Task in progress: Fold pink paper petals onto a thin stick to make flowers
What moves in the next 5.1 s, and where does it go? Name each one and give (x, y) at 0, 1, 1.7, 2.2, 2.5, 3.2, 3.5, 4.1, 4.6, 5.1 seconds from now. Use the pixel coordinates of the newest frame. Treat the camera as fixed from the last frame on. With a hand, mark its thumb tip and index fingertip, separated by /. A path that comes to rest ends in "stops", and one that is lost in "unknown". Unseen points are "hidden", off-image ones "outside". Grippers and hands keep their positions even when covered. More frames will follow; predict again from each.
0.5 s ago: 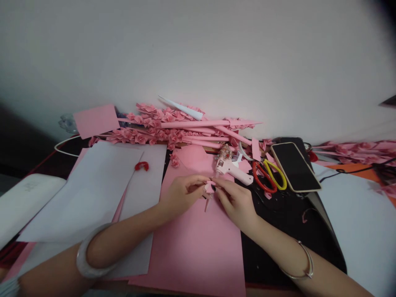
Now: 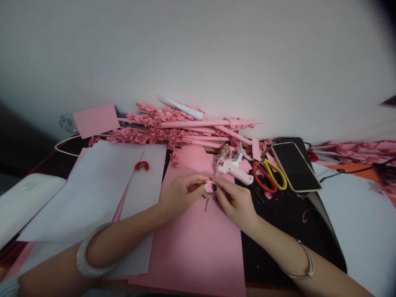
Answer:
left hand: (210, 187)/(214, 183) (212, 185)/(210, 184) (208, 181)/(210, 181) (209, 183)/(212, 179) (208, 182)/(211, 177) (214, 192)/(215, 190) (214, 195)/(212, 185) (213, 190)/(210, 185) (207, 186)/(211, 178) (204, 187)/(211, 184)
right hand: (218, 189)/(209, 179) (219, 185)/(212, 182) (217, 194)/(208, 180) (216, 196)/(207, 180) (216, 195)/(207, 179) (217, 187)/(219, 196) (216, 191)/(221, 201) stops

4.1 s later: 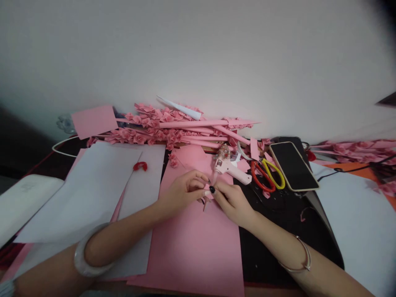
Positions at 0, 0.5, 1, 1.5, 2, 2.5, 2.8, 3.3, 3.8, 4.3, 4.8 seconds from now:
left hand: (211, 190)/(209, 184) (205, 186)/(210, 178) (202, 187)/(209, 184) (200, 185)/(203, 185) (202, 177)/(205, 180) (209, 188)/(203, 204) (210, 190)/(203, 206) (210, 189)/(203, 208) (210, 189)/(202, 209) (213, 197)/(206, 210) (210, 188)/(210, 208)
right hand: (213, 190)/(219, 201) (213, 191)/(218, 201) (213, 194)/(218, 202) (213, 192)/(219, 202) (219, 184)/(222, 196) (215, 191)/(218, 202) stops

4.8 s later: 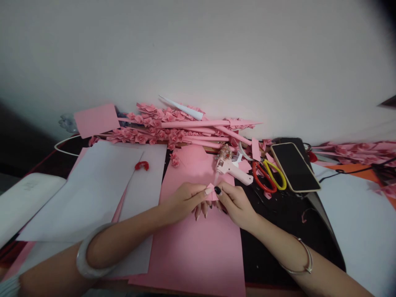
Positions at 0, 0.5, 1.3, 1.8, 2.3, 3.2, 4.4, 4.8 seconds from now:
left hand: (211, 189)/(211, 208) (210, 196)/(210, 211) (210, 207)/(207, 210) (206, 186)/(202, 200) (205, 188)/(200, 201) stops
right hand: (216, 190)/(218, 205) (214, 191)/(221, 205) (214, 197)/(217, 207) (217, 189)/(222, 202) (214, 190)/(221, 199) (216, 194)/(218, 199) (216, 194)/(219, 199) (216, 194)/(218, 195)

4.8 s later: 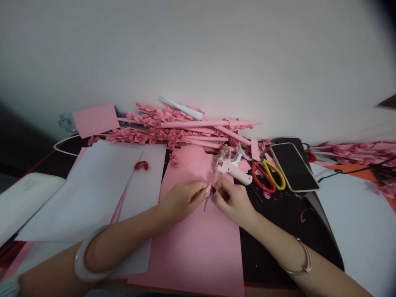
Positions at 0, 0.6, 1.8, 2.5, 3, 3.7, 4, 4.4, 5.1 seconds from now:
left hand: (205, 190)/(201, 200) (204, 190)/(207, 195) (208, 180)/(212, 183) (208, 182)/(211, 183) (214, 191)/(212, 201) (213, 192)/(215, 199) (209, 186)/(210, 181) (205, 184)/(208, 182) (204, 190)/(213, 186)
right hand: (216, 193)/(217, 195) (220, 187)/(214, 181) (218, 193)/(207, 179) (218, 196)/(205, 178) (216, 188)/(217, 196) (219, 187)/(223, 199) (217, 186)/(223, 198) (216, 190)/(224, 201) (215, 193)/(223, 203)

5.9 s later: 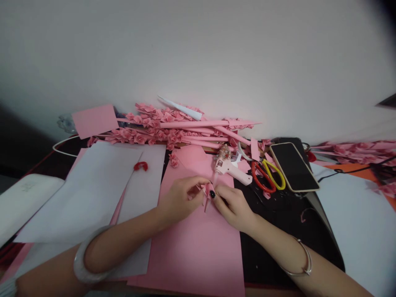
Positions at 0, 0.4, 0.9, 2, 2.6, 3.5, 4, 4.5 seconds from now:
left hand: (201, 192)/(211, 186) (202, 192)/(212, 191) (203, 180)/(205, 200) (211, 189)/(203, 208) (213, 197)/(209, 207) (210, 186)/(214, 195) (209, 189)/(212, 198) (208, 187)/(210, 196)
right hand: (213, 196)/(222, 207) (213, 198)/(220, 209) (216, 193)/(220, 204) (215, 193)/(219, 204) (215, 191)/(218, 203) (217, 188)/(221, 188) (210, 192)/(215, 192) (213, 188)/(216, 191)

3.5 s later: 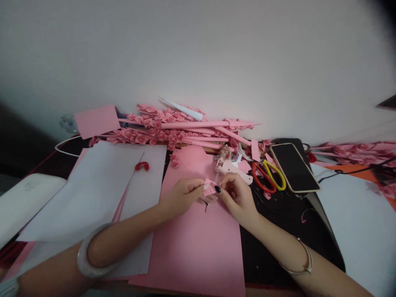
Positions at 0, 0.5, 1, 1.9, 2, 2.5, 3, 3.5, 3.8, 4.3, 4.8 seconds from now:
left hand: (211, 186)/(215, 195) (210, 189)/(213, 198) (209, 187)/(211, 196) (212, 190)/(216, 197) (212, 191)/(215, 199) (213, 194)/(210, 199) (213, 193)/(211, 199) (214, 194)/(211, 199) (214, 194)/(212, 200) (211, 189)/(213, 195) (211, 189)/(213, 192)
right hand: (218, 188)/(221, 188) (211, 192)/(216, 192) (214, 188)/(216, 191) (216, 184)/(221, 189) (217, 184)/(221, 190) (215, 189)/(220, 195) (217, 183)/(218, 188) (214, 188)/(218, 198) (220, 185)/(221, 195) (216, 187)/(219, 191) (216, 187)/(221, 191)

